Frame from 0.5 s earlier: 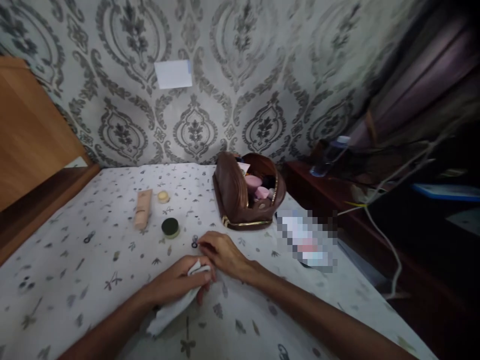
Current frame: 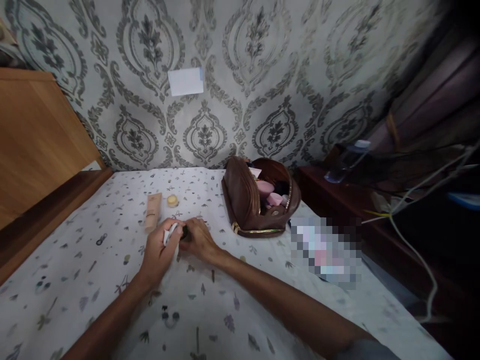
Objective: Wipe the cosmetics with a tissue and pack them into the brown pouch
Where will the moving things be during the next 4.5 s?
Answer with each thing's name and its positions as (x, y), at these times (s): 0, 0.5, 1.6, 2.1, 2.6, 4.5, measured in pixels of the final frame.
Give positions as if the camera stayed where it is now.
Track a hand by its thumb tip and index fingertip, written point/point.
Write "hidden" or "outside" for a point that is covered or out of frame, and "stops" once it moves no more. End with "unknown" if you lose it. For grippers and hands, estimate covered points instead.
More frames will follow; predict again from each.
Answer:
white tissue: (170, 236) (180, 236) (184, 235) (193, 243) (202, 251) hidden
round jar with dark green lid: (185, 234) (189, 242) (193, 270) (214, 251) (216, 252) (201, 266)
left hand: (182, 226)/(187, 226) (188, 230)/(193, 227) (193, 219)/(188, 219) unknown
right hand: (179, 243)/(180, 230) (177, 253)/(177, 237) (193, 297)/(187, 265) (201, 272)/(207, 247) (199, 276)/(207, 241) (196, 289)/(197, 254)

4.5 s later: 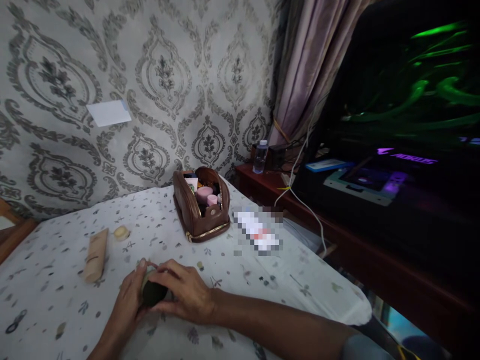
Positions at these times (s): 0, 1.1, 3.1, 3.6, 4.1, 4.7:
white tissue: hidden hidden (150, 287) (146, 275) (155, 288) hidden
round jar with dark green lid: (153, 290) (153, 290) (160, 272) (162, 273) (160, 258) (214, 179)
left hand: (153, 273)/(153, 270) (157, 263)/(163, 275) (154, 276)/(151, 268) (152, 268)/(153, 259) (158, 262)/(161, 259) (210, 229)/(201, 206)
right hand: (147, 318)/(146, 279) (151, 305)/(142, 288) (156, 289)/(157, 260) (154, 294)/(156, 258) (162, 273)/(164, 244) (213, 183)/(213, 170)

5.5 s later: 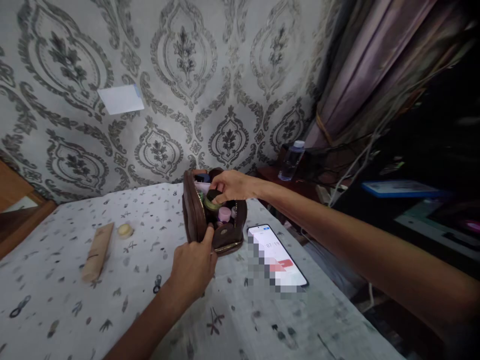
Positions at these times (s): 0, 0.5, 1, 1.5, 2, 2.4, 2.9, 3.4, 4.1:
round jar with dark green lid: (212, 200) (220, 183) (217, 192) (212, 203) (211, 208) (210, 213) stops
left hand: (209, 250)/(208, 226) (208, 251)/(209, 227) (207, 251)/(208, 229) (201, 252)/(208, 230) (201, 246)/(210, 234) (200, 248)/(209, 235) (199, 252)/(211, 233) (199, 253)/(212, 234) (205, 251)/(213, 227)
right hand: (214, 202)/(212, 195) (223, 183)/(220, 174) unknown

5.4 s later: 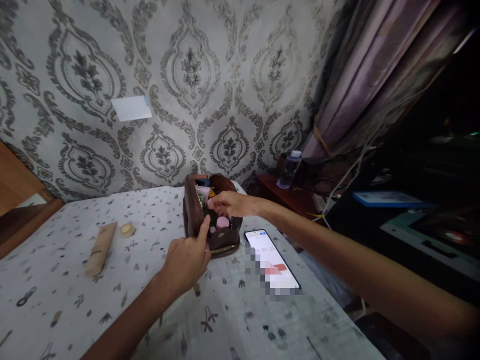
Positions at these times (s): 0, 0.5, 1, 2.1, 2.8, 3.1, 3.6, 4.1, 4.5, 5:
white tissue: hidden hidden hidden hidden hidden hidden (176, 307) (161, 306) (171, 307) hidden
small pale yellow jar: (127, 230) (127, 230) (127, 230) (127, 230) (145, 246) (157, 257) (182, 297) (174, 299) (182, 286) (182, 295)
left hand: (202, 245)/(205, 217) (202, 244)/(206, 217) (202, 243)/(206, 216) (199, 248)/(205, 217) (132, 229)/(131, 230) (164, 253)/(164, 258) (176, 279)/(180, 289) (174, 268)/(177, 286) (171, 274)/(179, 275) (186, 311)/(183, 280)
right hand: (222, 213)/(215, 215) (220, 223)/(217, 220) (220, 218)/(219, 220) (216, 218)/(207, 209) (236, 212)/(228, 208) (188, 278)/(180, 268) (184, 289)/(176, 298) (171, 318)/(171, 288) (175, 301)/(182, 283) (181, 287)/(182, 300)

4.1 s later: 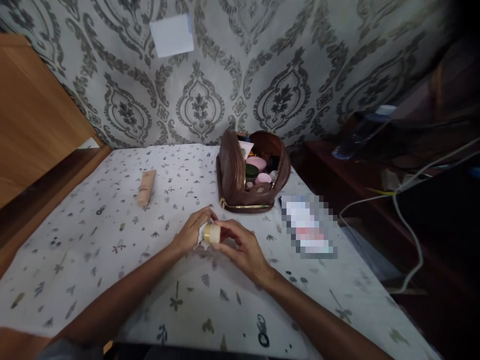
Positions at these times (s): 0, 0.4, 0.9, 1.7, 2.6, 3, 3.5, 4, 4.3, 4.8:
white tissue: (203, 236) (211, 238) hidden hidden (212, 237) (218, 234) (213, 241) (201, 240) (206, 241) hidden
small pale yellow jar: (213, 234) (219, 227) (219, 233) (221, 239) (221, 232) (226, 223) (220, 236) (204, 251) (210, 240) (304, 150)
left hand: (214, 211)/(215, 226) (213, 214)/(217, 218) (224, 244)/(219, 223) (227, 251)/(220, 230) (227, 249)/(221, 219) (227, 240)/(226, 212) (224, 247)/(227, 221) (212, 216)/(211, 216) (208, 212)/(220, 217) (254, 197)/(270, 181)
right hand: (213, 245)/(212, 225) (214, 235)/(220, 224) (223, 225)/(220, 236) (225, 227)/(223, 243) (221, 232)/(216, 220) (228, 220)/(225, 220) (215, 241)/(215, 234) (211, 256)/(207, 239) (214, 247)/(213, 232) (306, 164)/(306, 147)

